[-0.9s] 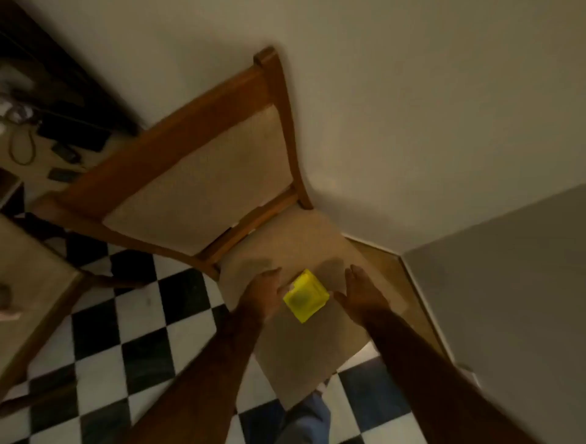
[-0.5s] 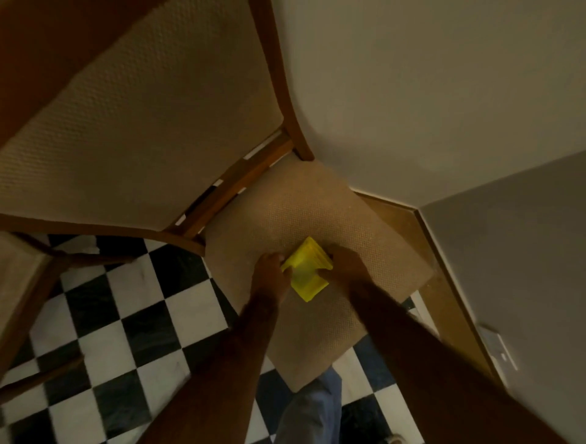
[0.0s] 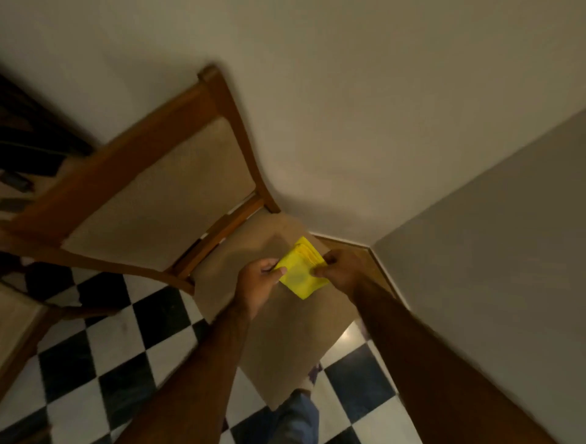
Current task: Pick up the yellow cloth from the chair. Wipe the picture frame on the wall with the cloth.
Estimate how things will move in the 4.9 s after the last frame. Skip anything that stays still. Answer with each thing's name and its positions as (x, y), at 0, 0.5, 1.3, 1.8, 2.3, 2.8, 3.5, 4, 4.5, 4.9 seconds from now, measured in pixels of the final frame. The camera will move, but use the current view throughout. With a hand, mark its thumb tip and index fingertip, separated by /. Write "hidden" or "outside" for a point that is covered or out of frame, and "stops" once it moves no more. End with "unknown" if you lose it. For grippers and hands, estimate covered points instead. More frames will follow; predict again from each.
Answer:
folded yellow cloth: (302, 268) outside hidden hidden hidden hidden hidden hidden hidden hidden
left hand: (284, 269)/(283, 263) (514, 111)/(510, 92) unknown
right hand: (314, 272)/(321, 267) outside unknown

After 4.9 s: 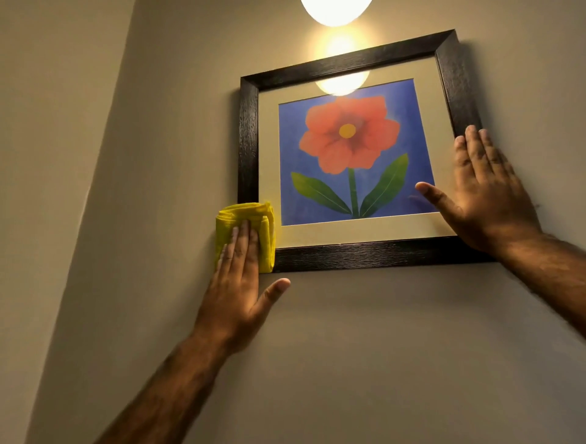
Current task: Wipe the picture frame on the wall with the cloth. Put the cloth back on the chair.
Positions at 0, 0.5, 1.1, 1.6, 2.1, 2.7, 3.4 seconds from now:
folded yellow cloth: (245, 237) (246, 128) (247, 190) (245, 190) (212, 207) (5, 426) hidden
left hand: (283, 280)/(253, 229) (284, 149)/(251, 124) (243, 196)/(245, 177) (243, 196)/(223, 205) (198, 213)/(183, 217) outside unknown
right hand: (424, 184)/(468, 137) (424, 184)/(468, 135) (423, 183)/(468, 135) (423, 184)/(467, 136) (353, 207)/(369, 157) (8, 432)/(34, 413) unknown

